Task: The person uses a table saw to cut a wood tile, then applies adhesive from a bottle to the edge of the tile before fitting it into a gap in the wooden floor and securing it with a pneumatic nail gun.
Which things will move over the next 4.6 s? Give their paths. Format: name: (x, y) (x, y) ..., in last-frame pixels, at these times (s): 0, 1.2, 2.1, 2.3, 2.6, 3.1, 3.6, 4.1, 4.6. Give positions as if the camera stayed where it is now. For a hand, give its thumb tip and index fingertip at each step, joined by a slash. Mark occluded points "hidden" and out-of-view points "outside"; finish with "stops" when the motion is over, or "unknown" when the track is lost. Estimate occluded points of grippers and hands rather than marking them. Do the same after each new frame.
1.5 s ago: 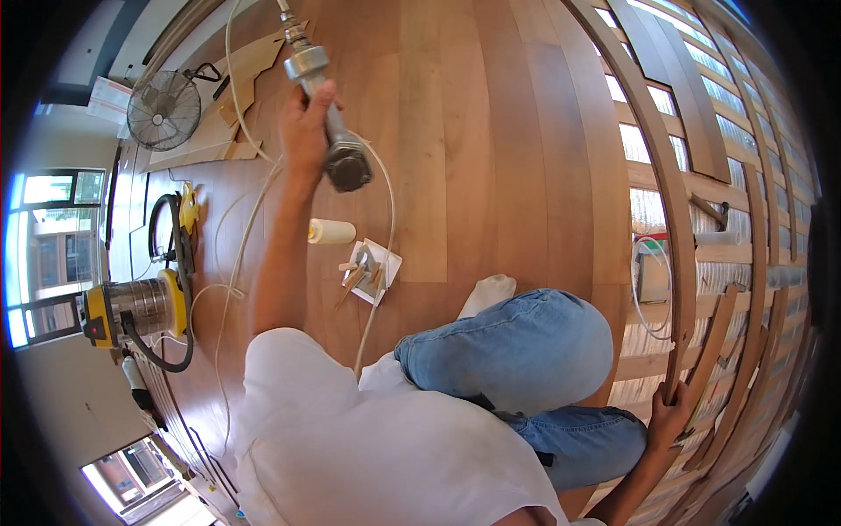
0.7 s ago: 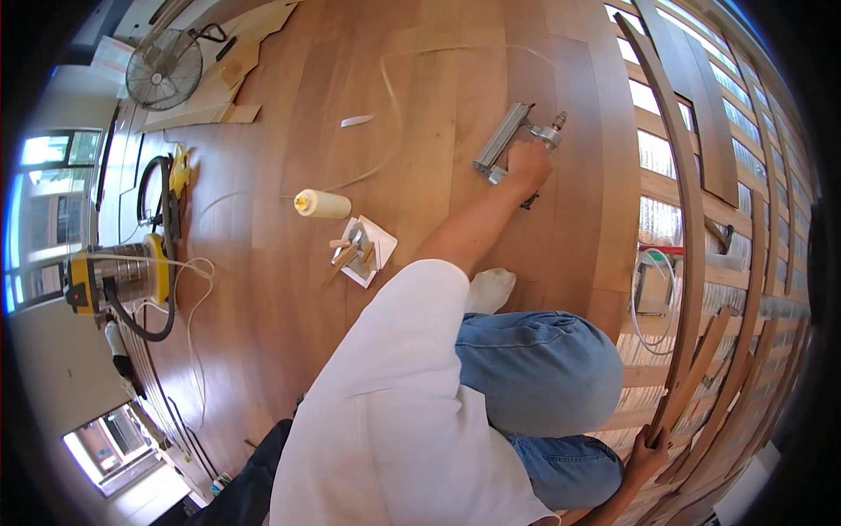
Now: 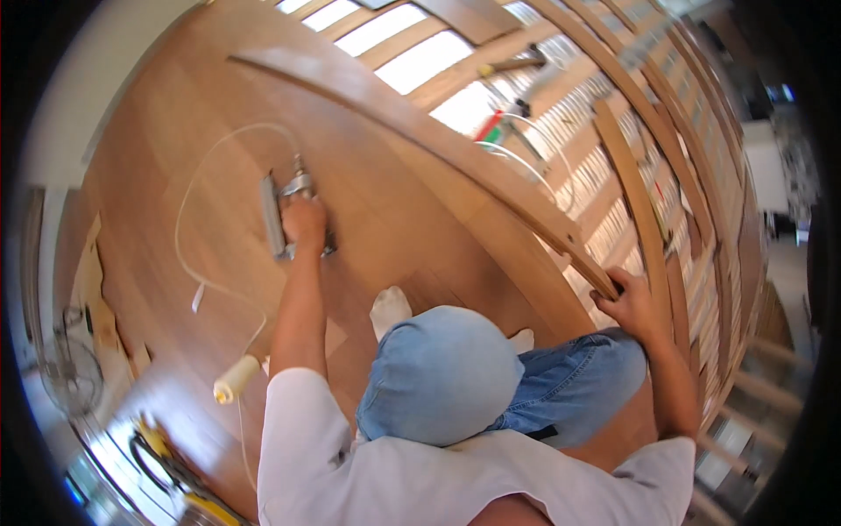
long notched wooden floor plank: (559, 230) (506, 223) (561, 244) (559, 237) (546, 225) (540, 214) (526, 206) (516, 203) (501, 195)
white glue bottle with yellow nozzle: (236, 379) (236, 379) (407, 237) (496, 246) (516, 224) (515, 214) (512, 220) (577, 307) (621, 216)
left hand: (318, 195)/(300, 202) (245, 386)/(228, 388) (378, 253)/(371, 207) (469, 254)/(473, 214) (497, 242)/(502, 209) (496, 232)/(509, 203) (498, 241)/(513, 199) (424, 144)/(435, 134) (318, 91)/(320, 78)
right hand: (598, 296)/(605, 281) (540, 279)/(546, 262) (551, 250)/(553, 251) (549, 243)/(557, 249) (558, 249)/(559, 252) (561, 246)/(566, 240) (483, 243)/(499, 215) (579, 341)/(586, 308) (655, 262)/(663, 193)

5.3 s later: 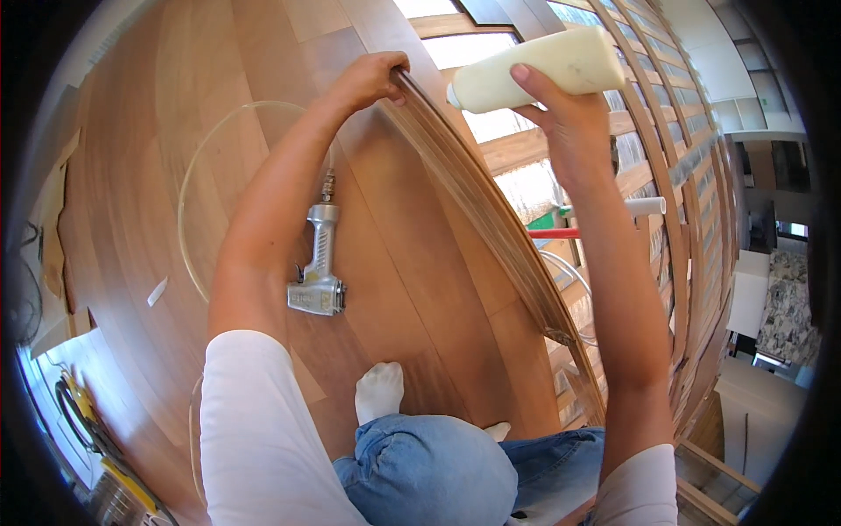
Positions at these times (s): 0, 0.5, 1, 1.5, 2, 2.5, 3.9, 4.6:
long notched wooden floor plank: (526, 263) (503, 233) (516, 242) (515, 237) (510, 238) (523, 254) (527, 287) (502, 299)
white glue bottle with yellow nozzle: (536, 71) (467, 44) (481, 51) (476, 54) (470, 54) (486, 62) (600, 287) (616, 393)
left hand: (401, 101)/(404, 73) (402, 97)/(412, 70) (402, 99)/(407, 72) (402, 100)/(408, 74) (402, 99)/(412, 74) (400, 96)/(404, 72) (377, 79)/(381, 67) (340, 61)/(349, 51)
right hand: (525, 72)/(534, 53) (445, 43)/(468, 34) (477, 41)/(493, 30) (463, 53)/(487, 39) (457, 54)/(485, 43) (460, 64)/(484, 50) (590, 295)/(607, 277) (612, 397)/(622, 391)

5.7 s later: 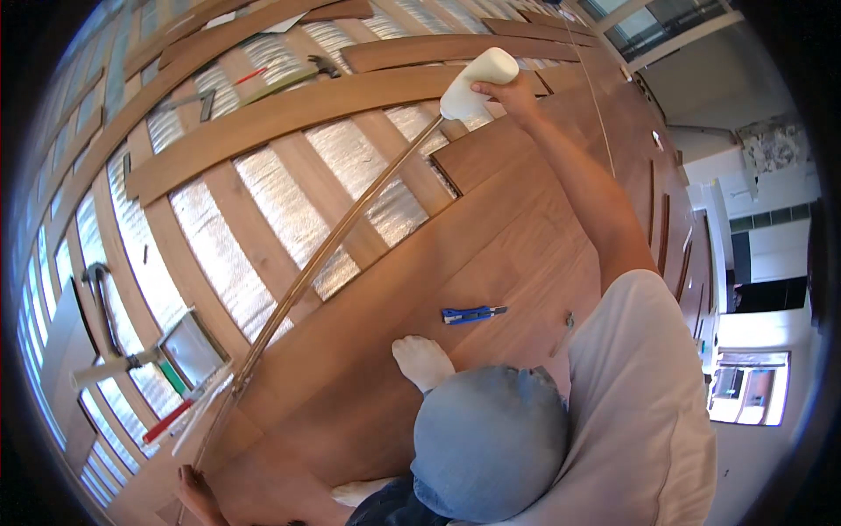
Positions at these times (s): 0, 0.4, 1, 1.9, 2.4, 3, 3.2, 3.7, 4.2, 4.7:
long notched wooden floor plank: (269, 331) (271, 312) (296, 276) (285, 286) (286, 284) (305, 263) (326, 240) (281, 301) (286, 339) (288, 372)
white glue bottle with yellow nozzle: (477, 84) (505, 64) (528, 71) (487, 85) (485, 100) (519, 179) (523, 180) (524, 171) stops
left hand: (197, 475)/(194, 473) (194, 467)/(192, 464) (218, 431)/(208, 424) (196, 450)/(181, 444) (198, 447)/(186, 448) (201, 427)/(195, 425) (205, 414)/(200, 410) (210, 422)/(211, 424) (232, 436)/(233, 431) (252, 440)/(248, 430)
right hand: (472, 87)/(478, 72) (495, 69)/(500, 60) (515, 75)/(518, 75) (486, 82)/(483, 90) (481, 98)/(482, 106) (498, 188)/(485, 193) (507, 196)/(496, 195) (401, 228)/(389, 249) (335, 258)/(329, 274) (344, 277)/(337, 280)

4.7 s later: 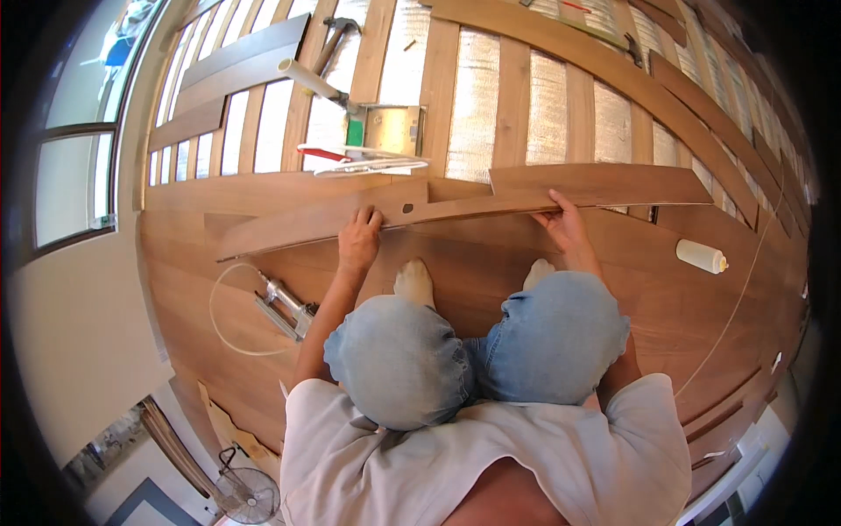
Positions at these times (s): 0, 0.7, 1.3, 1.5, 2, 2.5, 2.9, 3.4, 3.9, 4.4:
long notched wooden floor plank: (457, 208) (449, 236) (443, 246) (439, 241) (444, 241) (447, 237) (444, 237) (446, 229) (459, 219) (463, 218)
white electrical cable: (372, 163) (372, 163) (371, 178) (390, 202) (392, 105) (386, 136) (381, 149) (381, 147) (393, 145) (390, 149)
left hand: (376, 226)/(380, 217) (351, 233)/(329, 195) (288, 164)/(307, 160) (351, 174)/(368, 163) (443, 142)/(434, 142) (443, 172)/(434, 167) (431, 176)/(426, 169) (385, 251)/(380, 246) (405, 229)/(401, 222) (397, 208)/(391, 205)
right hand: (553, 191)/(545, 188) (560, 215)/(550, 208) (544, 220)/(533, 213) (538, 215)/(525, 207) (543, 218)/(529, 211) (542, 216)/(531, 210) (540, 215)/(529, 209) (553, 206)/(542, 199) (577, 201)/(564, 190) (577, 201)/(564, 188)

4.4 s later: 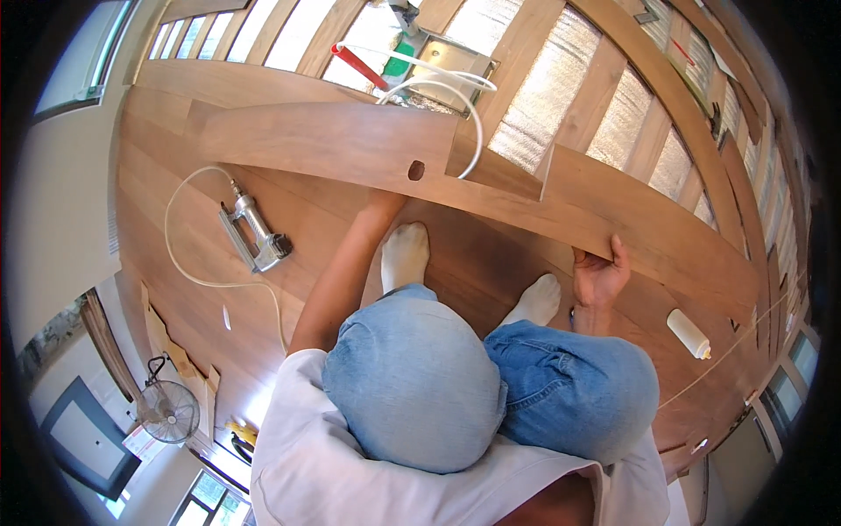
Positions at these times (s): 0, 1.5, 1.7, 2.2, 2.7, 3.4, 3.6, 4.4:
long notched wooden floor plank: (489, 200) (462, 198) (461, 199) (456, 198) (462, 185) (451, 197) (460, 197) (441, 183)
white electrical cable: (434, 89) (429, 84) (432, 83) (364, 190) (308, 211) (390, 197) (383, 225) (333, 217)
left hand: (416, 157)/(409, 151) (389, 198)/(374, 182) (410, 170)/(404, 159) (45, 275)/(48, 256) unknown
right hand: (617, 239)/(609, 220) (579, 229)/(572, 209) (577, 229)/(570, 210) (573, 227)/(568, 210) (572, 210)/(567, 197) (562, 225)/(558, 204) (572, 232)/(568, 209) (584, 214)/(594, 174)

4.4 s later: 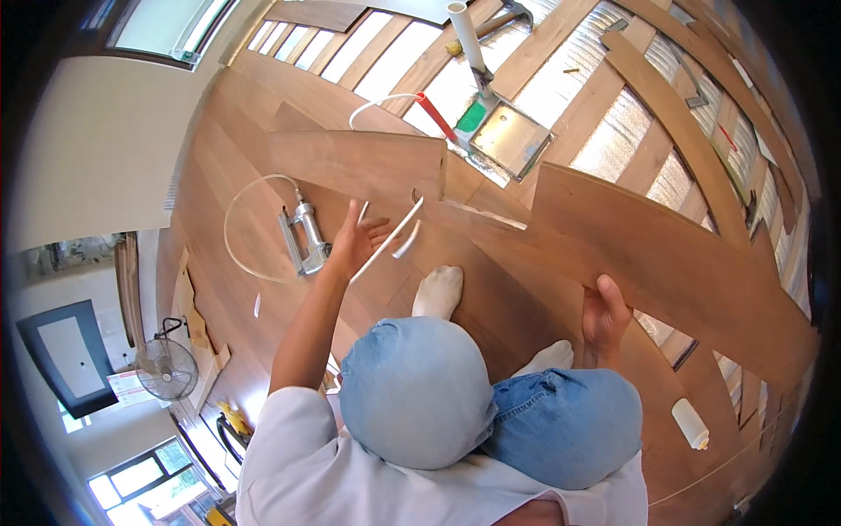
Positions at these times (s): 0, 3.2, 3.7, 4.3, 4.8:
long notched wooden floor plank: (486, 231) (500, 137) (497, 139) (505, 162) (510, 168)
white electrical cable: (388, 241) hidden hidden (263, 221) (320, 237)
right hand: (606, 281)/(622, 247) (589, 191)/(579, 172) (586, 191)/(578, 173) (571, 207)/(569, 196) (570, 215)/(567, 206)

